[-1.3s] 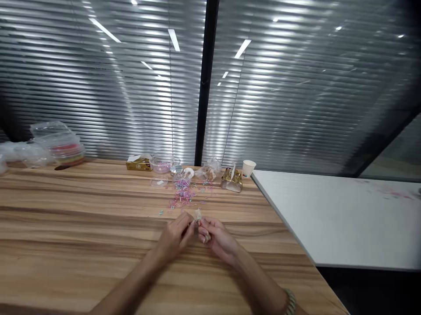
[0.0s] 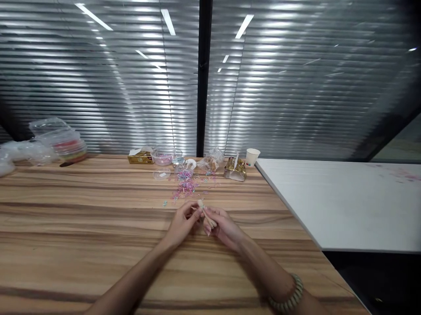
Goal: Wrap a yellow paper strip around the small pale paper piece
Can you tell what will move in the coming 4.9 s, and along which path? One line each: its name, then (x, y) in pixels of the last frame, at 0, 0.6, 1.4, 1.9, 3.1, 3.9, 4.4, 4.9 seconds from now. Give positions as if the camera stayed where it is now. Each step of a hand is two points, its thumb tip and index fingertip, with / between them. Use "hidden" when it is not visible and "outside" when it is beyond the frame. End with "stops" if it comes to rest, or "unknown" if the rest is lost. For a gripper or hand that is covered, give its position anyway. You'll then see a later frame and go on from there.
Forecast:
left hand: (203, 209)/(203, 209) (203, 209)/(202, 218) stops
right hand: (205, 208)/(203, 215) (203, 209)/(200, 221) (198, 216)/(199, 225) (195, 218)/(199, 228) (193, 221)/(199, 235) stops

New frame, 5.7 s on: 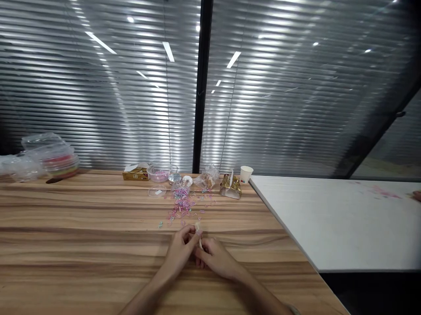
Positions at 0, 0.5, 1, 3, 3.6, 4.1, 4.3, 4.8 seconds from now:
pale folded paper piece: (199, 232) (198, 231) (197, 233) hidden (195, 233) (186, 228) (185, 229) outside
yellow folded paper strips: hidden hidden hidden (292, 196) (309, 208) (296, 214) (267, 208) (216, 217)
right hand: (190, 246)/(196, 263) (189, 246)/(195, 263) (193, 246)/(199, 261) (288, 199)/(289, 194) (310, 214)/(306, 212) (304, 222)/(299, 220) (274, 217)/(271, 215) (221, 221)/(219, 223)

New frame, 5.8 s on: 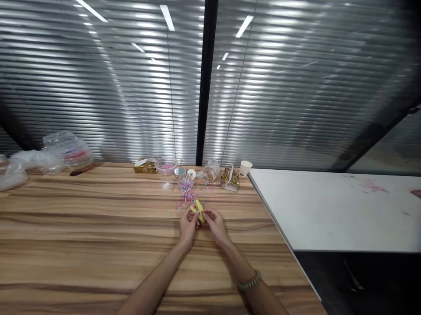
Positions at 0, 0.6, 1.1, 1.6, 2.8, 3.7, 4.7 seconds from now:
left hand: (201, 212)/(198, 206) (199, 211)/(201, 214) (202, 214)/(201, 213) (196, 208)/(198, 207) (180, 210)/(180, 209) (201, 214)/(203, 216) (202, 214)/(202, 217)
right hand: (203, 214)/(203, 213) (202, 216)/(200, 213) (202, 215)/(197, 215) (200, 216)/(194, 215) (201, 216)/(198, 222) (204, 213)/(200, 211) (204, 214)/(201, 212)

